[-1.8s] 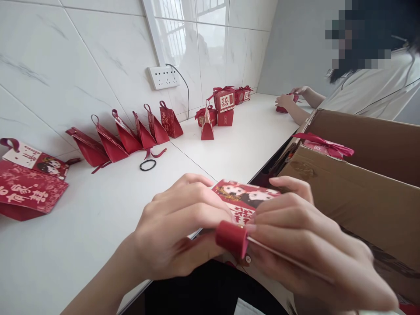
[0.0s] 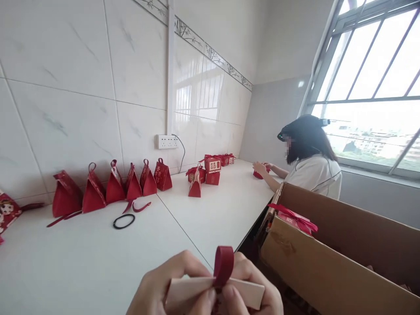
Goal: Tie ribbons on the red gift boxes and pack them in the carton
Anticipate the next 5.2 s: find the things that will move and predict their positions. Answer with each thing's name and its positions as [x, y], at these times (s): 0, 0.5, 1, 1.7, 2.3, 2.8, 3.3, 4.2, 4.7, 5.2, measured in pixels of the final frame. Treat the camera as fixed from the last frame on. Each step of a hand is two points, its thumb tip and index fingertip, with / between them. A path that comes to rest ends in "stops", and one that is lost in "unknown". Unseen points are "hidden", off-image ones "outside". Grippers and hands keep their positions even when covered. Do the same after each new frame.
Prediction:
red triangular gift box with cartoon couple and loop handle: [218, 296] outside [228, 314] outside outside [295, 311] [235, 298] [245, 299] outside outside
right hand: [225, 279]/[225, 301] [229, 288]/[231, 307] outside [228, 277]/[229, 294] [228, 265]/[229, 276] [254, 238]/[246, 249] [251, 230]/[231, 236] [268, 243]/[253, 236] [226, 295]/[226, 294] outside

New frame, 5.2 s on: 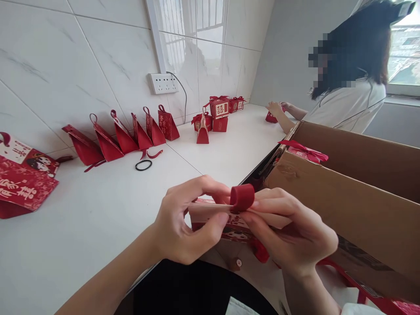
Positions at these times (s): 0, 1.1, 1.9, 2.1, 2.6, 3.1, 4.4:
red triangular gift box with cartoon couple and loop handle: [235, 223] [225, 233] [227, 241] [227, 241] [232, 244] [236, 243] [237, 236]
left hand: [225, 211]/[234, 199] [225, 200]/[220, 209] [230, 196]/[225, 206] [226, 196]/[220, 202] [232, 205]/[233, 201] [234, 203]/[235, 199] [243, 199]/[231, 197]
right hand: [242, 215]/[248, 209] [236, 198]/[241, 198] [236, 193]/[239, 195] [235, 197]/[237, 197] [238, 194]/[240, 195] [240, 192]/[243, 194] [242, 190]/[243, 195]

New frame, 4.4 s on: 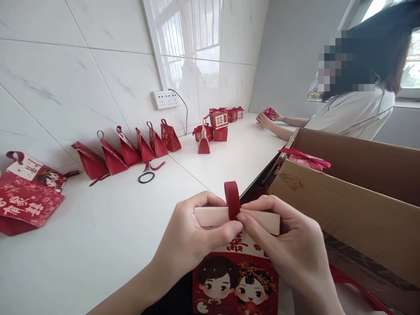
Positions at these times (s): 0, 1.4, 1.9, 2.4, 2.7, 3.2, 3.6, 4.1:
red triangular gift box with cartoon couple and loop handle: [235, 267] [269, 293] [371, 230] [377, 244] [414, 264] outside outside outside
left hand: [242, 223]/[230, 219] [257, 203]/[242, 204] [326, 247]/[329, 248] outside/[363, 234] outside/[394, 237] outside [353, 196]/[348, 188] [354, 191]/[344, 186]
right hand: [240, 213]/[242, 218] [269, 240]/[252, 232] [337, 227]/[339, 234] [400, 218]/[357, 213] outside outside outside outside

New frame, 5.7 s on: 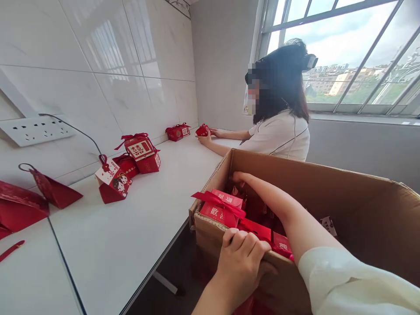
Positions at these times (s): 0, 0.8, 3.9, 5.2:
right hand: [229, 184]/[231, 182] [233, 196]/[234, 192] unknown

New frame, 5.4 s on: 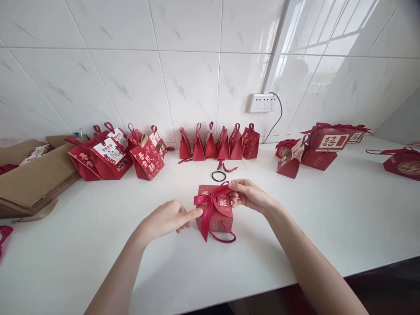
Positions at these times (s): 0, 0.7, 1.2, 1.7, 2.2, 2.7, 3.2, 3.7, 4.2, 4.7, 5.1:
red square gift box with ribbon and cord handles: [215, 208] [214, 201] [214, 201] [212, 193] [212, 193] [213, 196] [214, 205] [215, 206] [212, 213] [212, 213] [213, 235]
left hand: [206, 213]/[188, 230] [204, 200]/[197, 214] [144, 173]/[140, 181] [146, 177]/[143, 183] [198, 185]/[196, 190] [177, 174]/[178, 175] [190, 158]/[204, 145] [196, 142]/[199, 149] [205, 139]/[206, 147] [206, 138]/[207, 141] [217, 139]/[219, 145]
right hand: [227, 185]/[234, 193] [230, 183]/[237, 194] [281, 164]/[286, 173] [280, 157]/[274, 174] [222, 185]/[228, 193] [238, 182]/[236, 180] [242, 180]/[227, 177] [230, 153]/[228, 162] [219, 136]/[216, 158] [227, 131]/[225, 146] [226, 131]/[224, 148]

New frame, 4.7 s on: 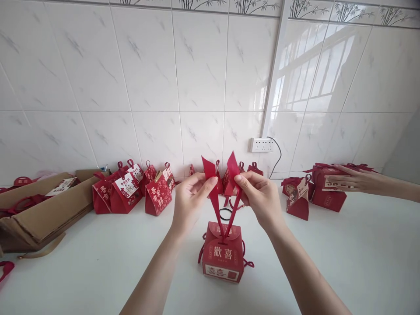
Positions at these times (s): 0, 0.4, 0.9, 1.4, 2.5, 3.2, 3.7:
red square gift box with ribbon and cord handles: [223, 252] [226, 274] [214, 276] [207, 267] [210, 267] [215, 270] [219, 272]
left hand: [218, 179]/[218, 182] [226, 182]/[228, 186] [205, 181]/[203, 187] [185, 234]/[181, 248] [192, 258]/[175, 263] [197, 262]/[180, 268] [192, 251]/[192, 253]
right hand: [234, 175]/[233, 185] [234, 176]/[233, 188] [251, 177]/[252, 191] [244, 246]/[249, 264] [228, 256]/[239, 259] [229, 245]/[232, 256] [217, 244]/[211, 253]

